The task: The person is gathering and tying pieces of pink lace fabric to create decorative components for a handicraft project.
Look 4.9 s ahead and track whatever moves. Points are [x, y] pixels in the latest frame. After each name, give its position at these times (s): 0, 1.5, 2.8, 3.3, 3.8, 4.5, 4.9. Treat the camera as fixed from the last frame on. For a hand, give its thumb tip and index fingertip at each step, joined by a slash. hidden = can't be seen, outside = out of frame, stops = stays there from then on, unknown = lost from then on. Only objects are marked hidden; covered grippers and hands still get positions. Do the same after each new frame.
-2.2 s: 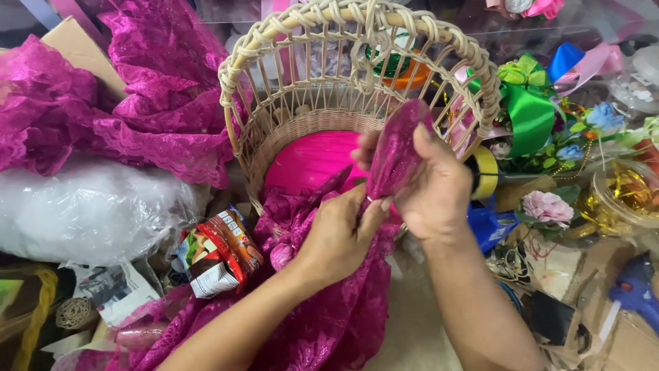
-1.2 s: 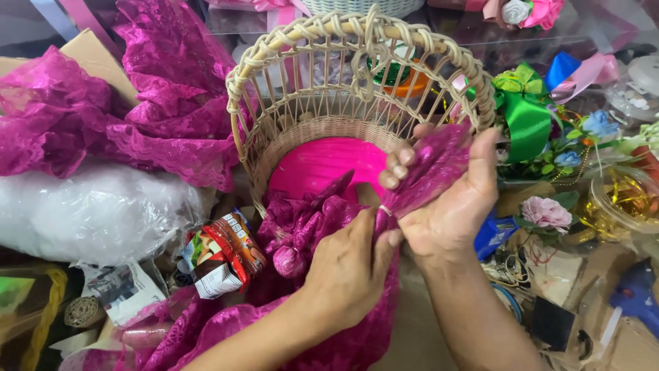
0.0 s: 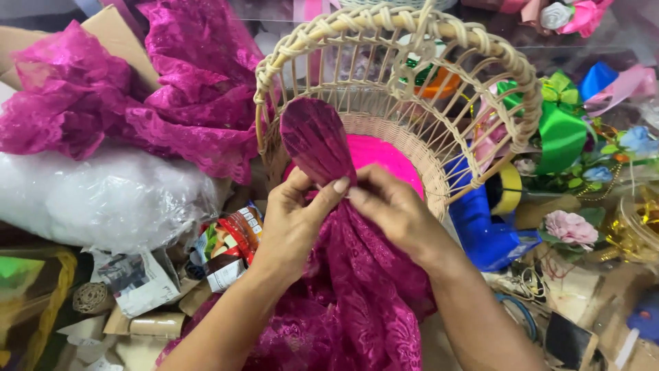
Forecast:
magenta lace fabric with a tied petal shape: [355, 268] [356, 271] [354, 283] [353, 277] [360, 277] [366, 287] [366, 285]
left hand: [348, 183]/[347, 172] [333, 168]/[329, 173] [329, 188]/[319, 189] [324, 181]/[320, 182] [331, 178]/[331, 179] [351, 191]/[357, 191] [349, 185]/[344, 190]
right hand: [351, 191]/[340, 183] [341, 183]/[327, 180] [362, 197]/[364, 191] [372, 193]/[369, 185] [364, 200]/[342, 191] [409, 157]/[402, 177] [419, 148]/[382, 166]

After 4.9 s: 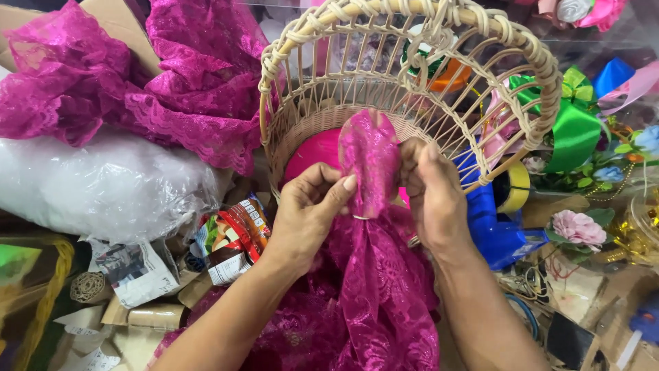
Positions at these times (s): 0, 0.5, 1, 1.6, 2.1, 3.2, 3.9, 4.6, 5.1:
magenta lace fabric with a tied petal shape: [371, 283] [370, 284] [380, 274] [382, 276] [381, 276] [399, 296] [366, 284] outside outside
left hand: [355, 181]/[350, 186] [341, 174]/[347, 187] [386, 206]/[378, 162] [383, 206]/[369, 194] [365, 193]/[370, 193] [409, 241]/[387, 255] [350, 177]/[368, 176] [355, 277]/[371, 318] [383, 295]/[394, 322]
right hand: [430, 145]/[390, 162] [386, 153]/[375, 152] [431, 145]/[420, 159] [383, 166]/[387, 171] [414, 156]/[411, 165] [421, 166]/[415, 170] [349, 231]/[340, 210] [346, 347]/[351, 341] [388, 327]/[375, 348]

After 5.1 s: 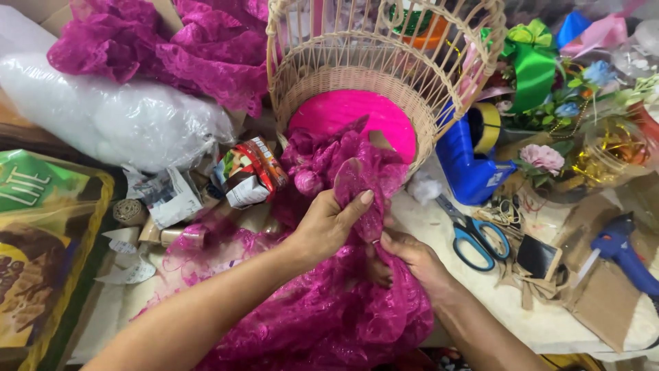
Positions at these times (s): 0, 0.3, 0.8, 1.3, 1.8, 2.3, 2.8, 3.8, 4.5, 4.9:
magenta lace fabric with a tied petal shape: [340, 294] [352, 280] [359, 284] [364, 279] [368, 273] [360, 290] [366, 270] [369, 272] [370, 249] [366, 245]
left hand: [373, 193]/[384, 221] [384, 202]/[384, 225] [380, 217]/[381, 230] [388, 230]/[389, 227] [379, 220]/[379, 214] [380, 220]/[378, 222] [373, 214]/[373, 211] [368, 206]/[375, 211] [411, 188]/[403, 198] [420, 183]/[411, 196]
right hand: [380, 235]/[370, 255] [386, 217]/[375, 233] [381, 226]/[375, 249] [394, 246]/[379, 232] [386, 222]/[369, 214] [376, 220]/[365, 213] [374, 218]/[359, 216] [376, 221]/[360, 214] [441, 120]/[413, 98] [442, 117]/[415, 120]

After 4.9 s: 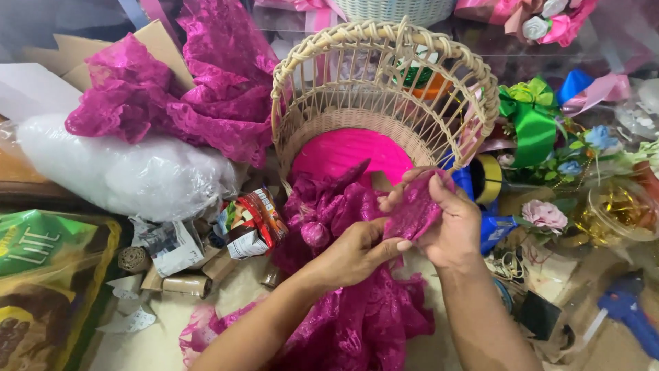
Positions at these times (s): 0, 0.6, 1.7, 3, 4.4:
magenta lace fabric with a tied petal shape: [355, 304] [368, 310] [278, 325] [270, 283] [324, 282]
left hand: [410, 244]/[401, 255] [411, 246]/[398, 262] [266, 294]/[281, 284] [198, 213]/[225, 203] [354, 192]/[374, 203]
right hand: [433, 176]/[408, 176] [449, 181]/[419, 169] [366, 224]/[366, 197] [328, 291]/[319, 283] [410, 217]/[391, 191]

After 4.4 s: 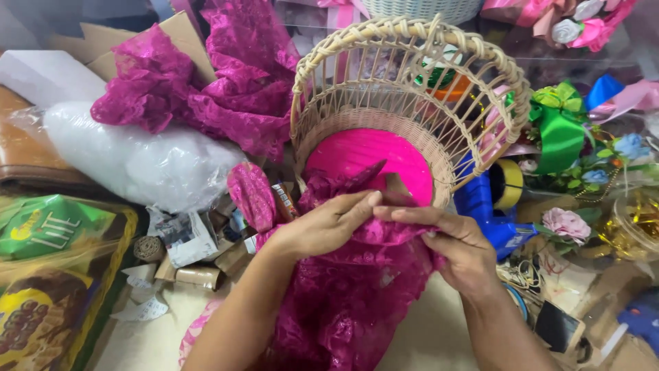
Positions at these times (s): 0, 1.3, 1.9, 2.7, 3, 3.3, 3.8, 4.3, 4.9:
magenta lace fabric with a tied petal shape: [340, 283] [339, 265] [328, 260] [319, 271] [325, 271] [328, 268] [322, 283] [330, 276] [340, 281]
brown cardboard petal cutout: [397, 191] hidden hidden [414, 179] [410, 153] [365, 209] [354, 246] [368, 229] [372, 241]
left hand: [375, 193]/[394, 206] [339, 194]/[337, 196] [325, 175]/[318, 177] [332, 177]/[316, 175] [336, 175]/[332, 175] [327, 159]/[325, 161] [325, 172]/[310, 120] [334, 214]/[320, 218] [340, 222]/[324, 229]
right hand: [430, 221]/[411, 194] [422, 189]/[411, 173] [379, 181]/[396, 169] [428, 164]/[430, 158] [450, 154]/[445, 152] [401, 209]/[396, 200] [381, 254]/[374, 239] [418, 231]/[383, 230] [460, 226]/[456, 220]

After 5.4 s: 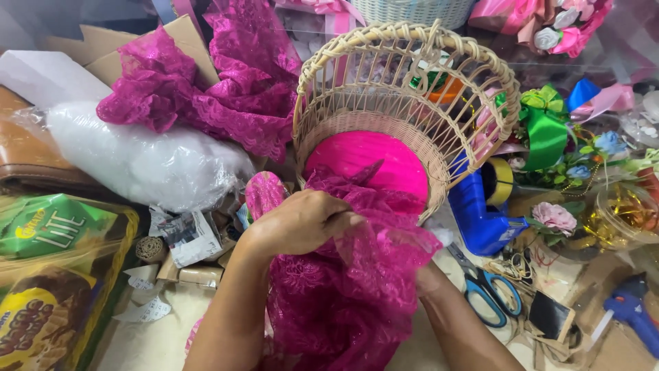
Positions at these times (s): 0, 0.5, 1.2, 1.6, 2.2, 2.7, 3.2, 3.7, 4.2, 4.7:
brown cardboard petal cutout: [369, 242] [369, 226] [368, 234] [366, 239] [369, 233] [370, 232] [365, 234] [367, 239] [364, 228] [411, 201]
left hand: [352, 218]/[337, 235] [353, 189]/[340, 208] [378, 201]/[366, 192] [380, 207]/[365, 208] [367, 211]/[362, 205] [369, 210]/[366, 206] [361, 197]/[361, 196] [371, 217]/[368, 209] [364, 195]/[364, 196] [387, 252]/[363, 233]
right hand: [451, 216]/[446, 210] [428, 228]/[425, 224] [419, 229]/[416, 225] [416, 229]/[413, 224] [414, 231]/[411, 227] [413, 218]/[411, 213] [415, 218]/[413, 212] [426, 217]/[418, 195] [379, 198]/[365, 183] [427, 176]/[413, 187]

